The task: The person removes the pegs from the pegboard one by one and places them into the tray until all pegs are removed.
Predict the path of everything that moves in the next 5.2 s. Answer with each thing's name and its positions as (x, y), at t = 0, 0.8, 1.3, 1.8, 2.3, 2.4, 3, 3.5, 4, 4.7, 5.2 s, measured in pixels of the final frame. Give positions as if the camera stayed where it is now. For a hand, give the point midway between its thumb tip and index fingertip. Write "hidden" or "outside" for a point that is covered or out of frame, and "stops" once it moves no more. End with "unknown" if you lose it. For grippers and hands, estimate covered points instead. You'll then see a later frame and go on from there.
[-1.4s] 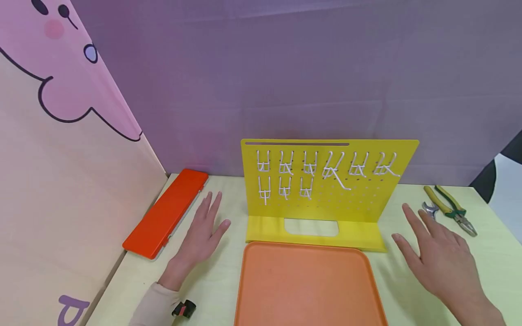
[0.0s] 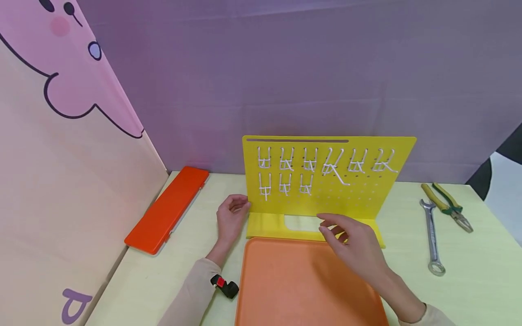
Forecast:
white wire peg hook: (306, 186) (306, 186) (305, 185) (306, 186) (300, 194) (298, 196) (289, 225) (276, 240) (264, 253) (256, 255) (254, 255)
right hand: (327, 222) (315, 193) (312, 193) (313, 195) (312, 202) (312, 204) (302, 218) (286, 229) (274, 240) (265, 242) (264, 243)

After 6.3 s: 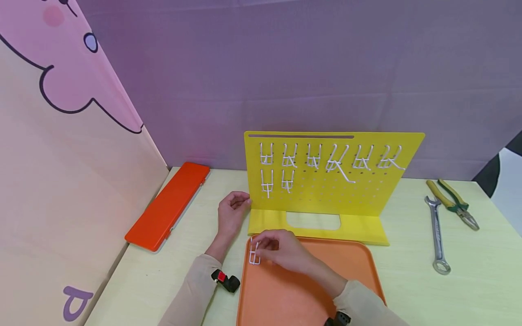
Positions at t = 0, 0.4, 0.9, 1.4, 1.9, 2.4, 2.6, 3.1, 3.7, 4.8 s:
white wire peg hook: (287, 182) (287, 182) (287, 182) (287, 182) (287, 182) (287, 181) (287, 181) (284, 187) (282, 214) (272, 252)
right hand: (264, 247) (272, 238) (295, 213) (304, 197) (294, 189) (294, 190) (294, 192) (292, 197) (294, 209) (280, 239)

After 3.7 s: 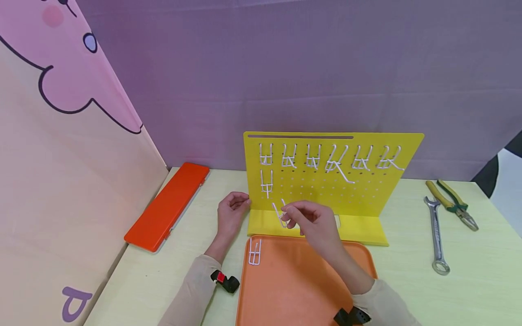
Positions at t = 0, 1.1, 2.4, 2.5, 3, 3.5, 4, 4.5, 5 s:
white wire peg hook: (281, 215) (271, 253) (265, 254) stops
right hand: (294, 209) (279, 239) (272, 244) (272, 244) (275, 238) (277, 230) (286, 213) (280, 196) (273, 195)

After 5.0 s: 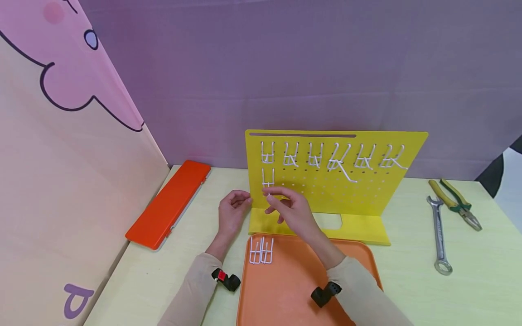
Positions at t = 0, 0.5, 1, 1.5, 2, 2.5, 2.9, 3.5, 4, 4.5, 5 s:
white wire peg hook: (268, 183) (268, 183) (265, 186) (271, 208) (281, 234) (284, 250) (281, 253) stops
right hand: (275, 193) (274, 194) (275, 199) (284, 207) (288, 223) (292, 234) (288, 239) (285, 245) (286, 250) (290, 244) (309, 222)

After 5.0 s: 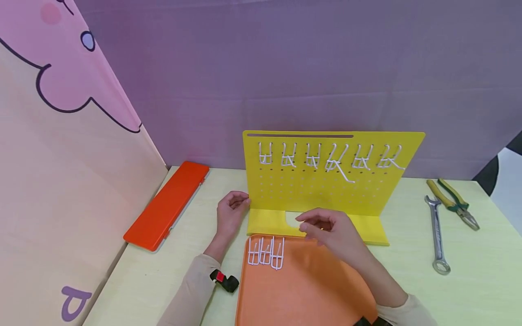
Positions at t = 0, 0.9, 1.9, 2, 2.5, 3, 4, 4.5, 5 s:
white wire peg hook: (389, 158) (389, 158) (390, 157) (390, 157) (392, 165) (373, 188) (328, 220) (306, 236) (294, 248)
right hand: (308, 222) (383, 184) (401, 167) (401, 167) (404, 168) (387, 179) (337, 207) (314, 224) (303, 235)

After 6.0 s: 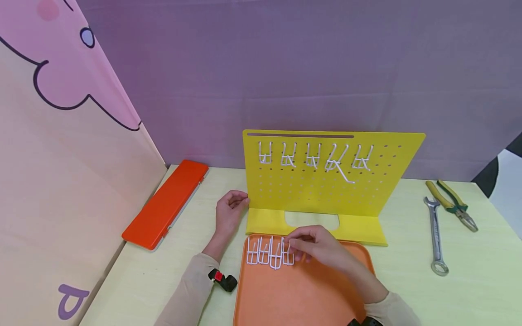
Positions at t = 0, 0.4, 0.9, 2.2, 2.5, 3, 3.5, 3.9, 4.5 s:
white wire peg hook: (362, 158) (362, 158) (362, 158) (362, 157) (362, 157) (364, 157) (365, 171) (359, 192) (333, 223)
right hand: (296, 240) (303, 231) (325, 214) (368, 166) (371, 165) (373, 167) (376, 176) (370, 191) (347, 214)

